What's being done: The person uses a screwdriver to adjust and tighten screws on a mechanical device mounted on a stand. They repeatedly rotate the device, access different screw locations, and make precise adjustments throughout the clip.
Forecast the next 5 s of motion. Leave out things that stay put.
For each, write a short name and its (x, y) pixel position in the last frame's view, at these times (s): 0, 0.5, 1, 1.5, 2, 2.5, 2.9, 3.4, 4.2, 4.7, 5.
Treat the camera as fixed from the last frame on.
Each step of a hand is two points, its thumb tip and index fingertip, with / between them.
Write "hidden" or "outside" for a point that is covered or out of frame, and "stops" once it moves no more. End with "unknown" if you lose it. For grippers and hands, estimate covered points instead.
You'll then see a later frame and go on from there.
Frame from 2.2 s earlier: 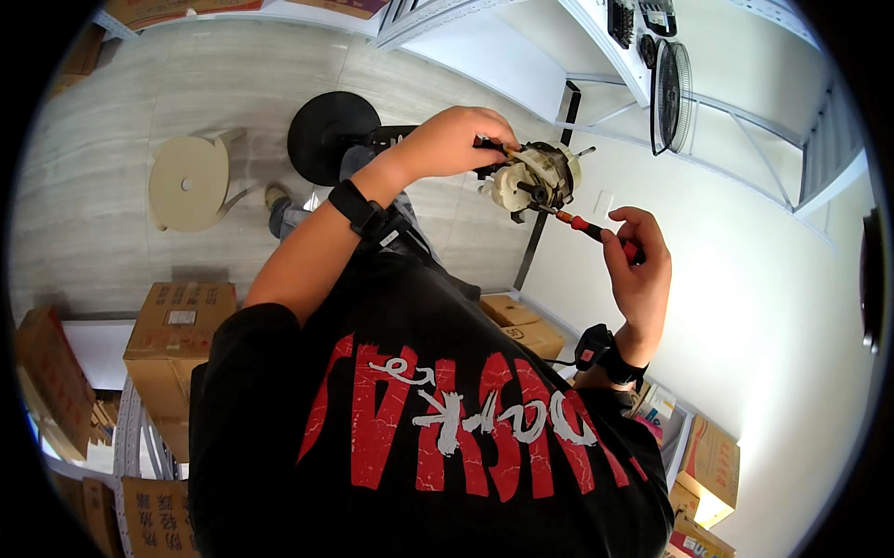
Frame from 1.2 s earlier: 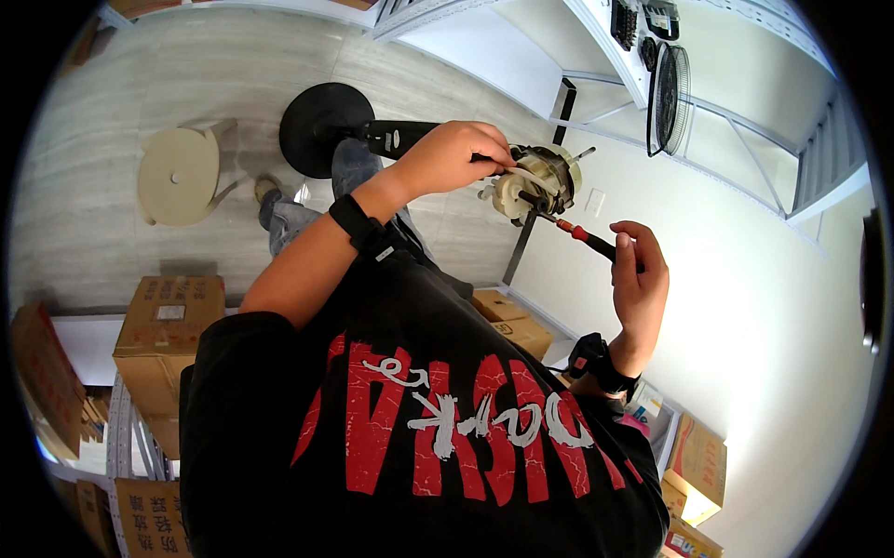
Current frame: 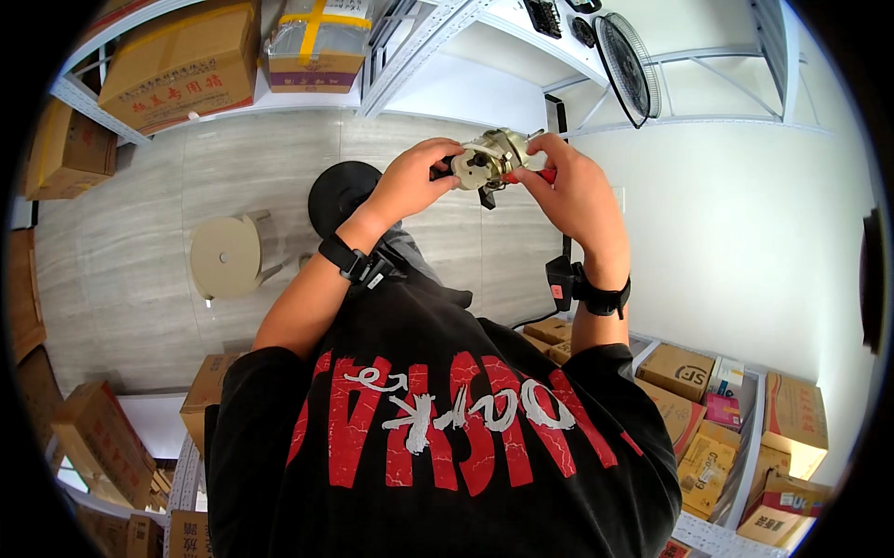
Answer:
right hand: (526, 170)/(535, 157) (536, 169)/(544, 156) (535, 179)/(538, 161) (537, 191)/(529, 172) (529, 181)/(532, 162) (532, 187)/(532, 165) (530, 185)/(531, 162) (529, 184)/(533, 159) (535, 176)/(539, 156) (528, 191)/(528, 158) (539, 174)/(542, 145)

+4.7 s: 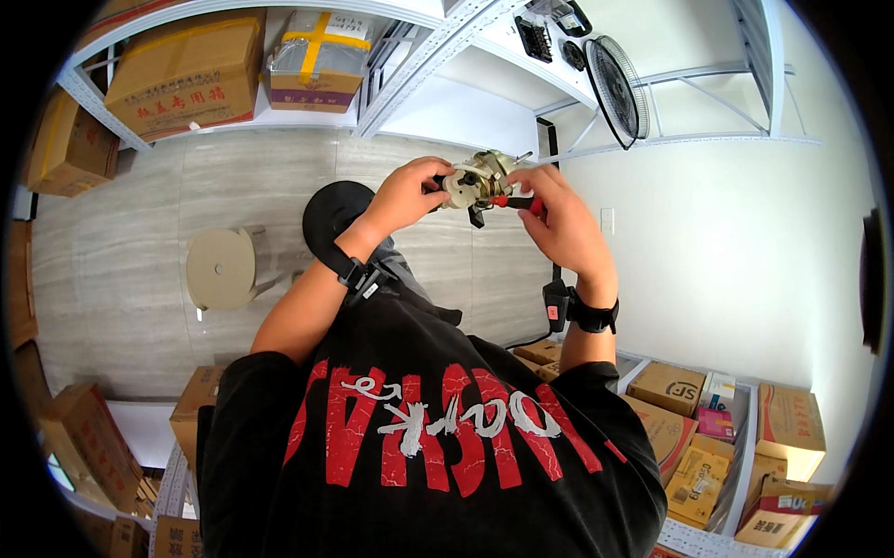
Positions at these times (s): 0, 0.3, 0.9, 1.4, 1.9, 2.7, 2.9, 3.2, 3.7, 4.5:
red and black screwdriver: (515, 202) (518, 195) (512, 193) (511, 194) (521, 204) (606, 203) (614, 208) (613, 201) (614, 114) (562, 47)
left hand: (449, 197)/(453, 175) (449, 197)/(454, 175) (448, 197)/(454, 174) (444, 194)/(451, 171) (438, 194)/(444, 169) (346, 273)/(338, 282) (402, 244)/(392, 257) (478, 184)/(470, 188) (521, 69)/(516, 62) (512, 54)/(512, 44)
right hand: (515, 209)/(515, 178) (526, 193)/(529, 166) (514, 200)/(513, 177) (516, 200)/(520, 182) (529, 211)/(531, 198) (607, 211)/(616, 210) (614, 218)/(623, 218) (618, 211)/(623, 209) (617, 118)/(620, 111) (567, 52)/(565, 44)

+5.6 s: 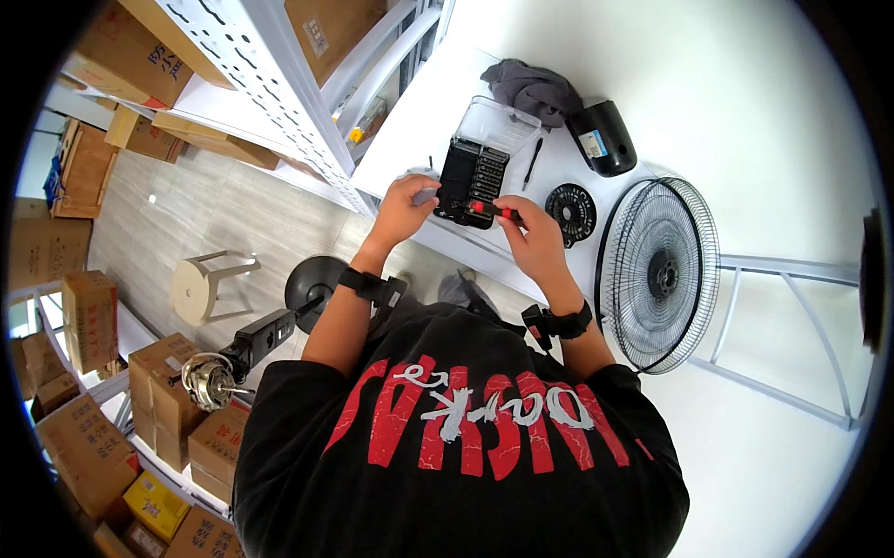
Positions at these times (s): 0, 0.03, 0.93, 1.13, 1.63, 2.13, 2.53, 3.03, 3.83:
red and black screwdriver: (487, 209) (488, 209) (491, 210) (492, 210) (497, 210) (485, 212) (487, 213) (505, 216) (478, 309)
left hand: (435, 201)/(437, 187) (434, 200)/(437, 187) (444, 208)/(447, 199) (450, 207)/(448, 198) (441, 201)/(445, 194) (437, 200)/(442, 191) (441, 201)/(445, 192) (448, 205)/(450, 190) (413, 326)/(411, 317)
right hand: (500, 218)/(501, 203) (502, 218)/(502, 203) (503, 221)/(505, 207) (503, 221)/(506, 205) (508, 220)/(511, 205) (494, 223)/(497, 208) (495, 224)/(499, 208) (519, 228)/(523, 213) (508, 310)/(506, 294)

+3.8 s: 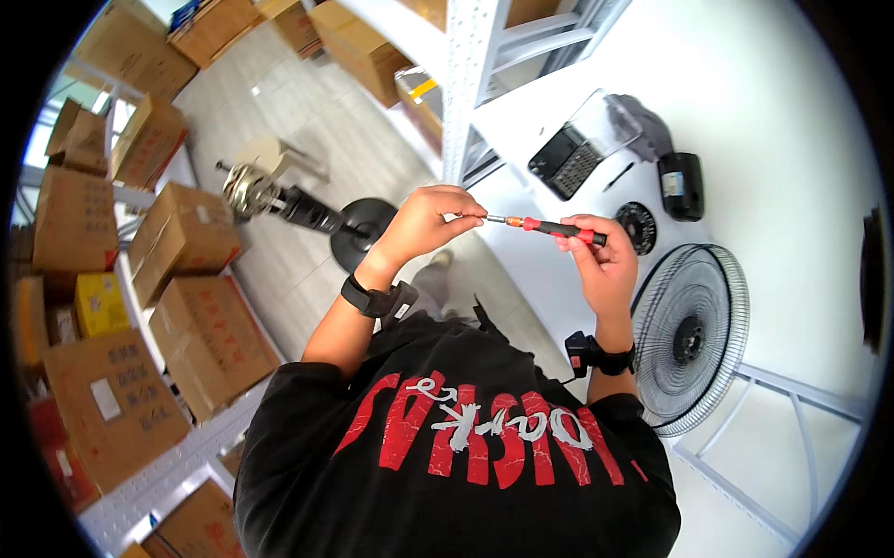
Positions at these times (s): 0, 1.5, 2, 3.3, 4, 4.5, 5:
red and black screwdriver: (546, 226) (244, 262) (259, 194) (196, 199) (205, 204) (204, 196) (204, 196)
left hand: (478, 224)/(483, 213) (165, 263)/(183, 270) (207, 174)/(211, 182) (268, 184)/(276, 187) (259, 192)/(267, 194) stops
right hand: (571, 240)/(576, 222) (251, 281)/(251, 266) (263, 205)/(268, 192) (187, 208)/(198, 210) (201, 208)/(208, 211) (201, 198)/(206, 202) (201, 197)/(207, 202)

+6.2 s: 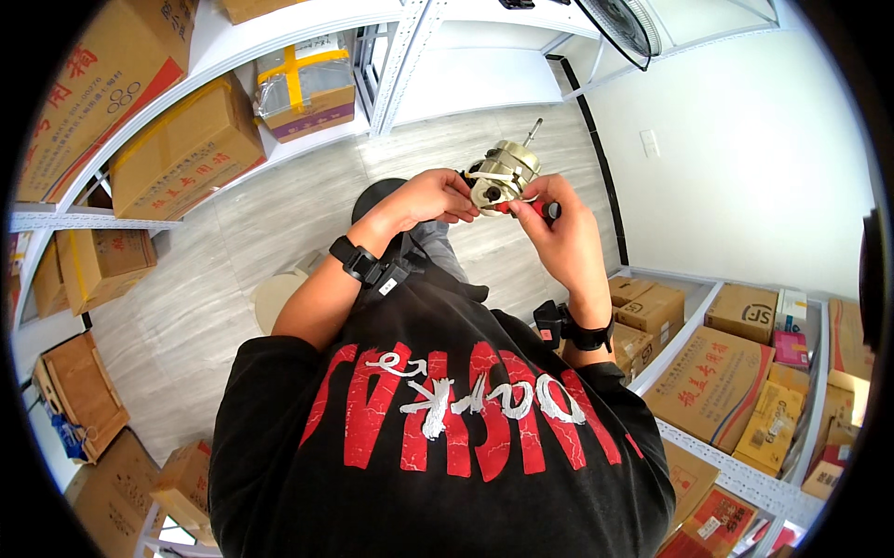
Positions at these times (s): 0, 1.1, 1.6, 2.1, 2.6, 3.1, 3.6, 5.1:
left hand: (472, 203)/(470, 196) (470, 196)/(472, 194) (470, 189)/(472, 189) stops

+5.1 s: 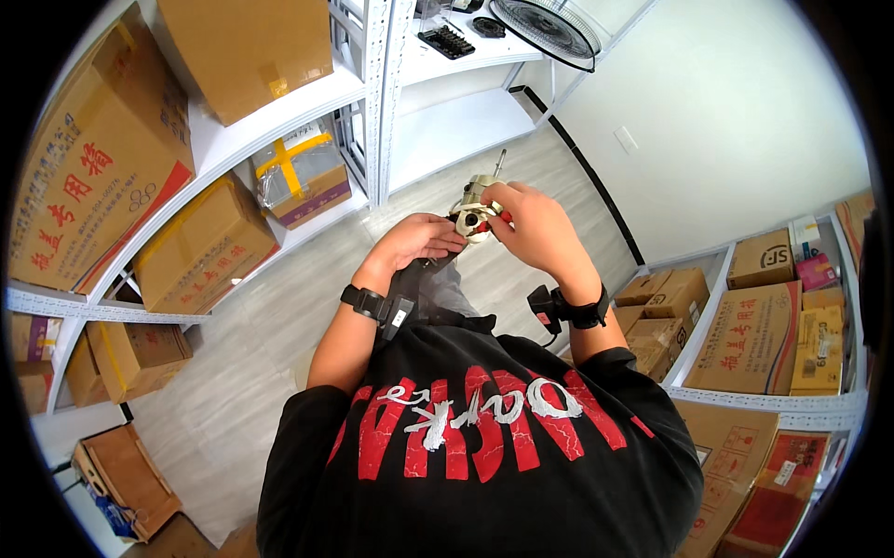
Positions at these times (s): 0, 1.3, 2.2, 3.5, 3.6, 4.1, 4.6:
left hand: (452, 223)/(457, 229) (454, 222)/(459, 231) (429, 219)/(435, 222) (430, 219)/(436, 224) (432, 221)/(437, 225) (431, 219)/(438, 224) (451, 222)/(457, 230)
right hand: (488, 215)/(493, 204) (488, 218)/(487, 203) (468, 224)/(473, 204) (468, 227)/(474, 212) (468, 227)/(473, 211) (468, 218)/(473, 202) (497, 220)/(489, 204)

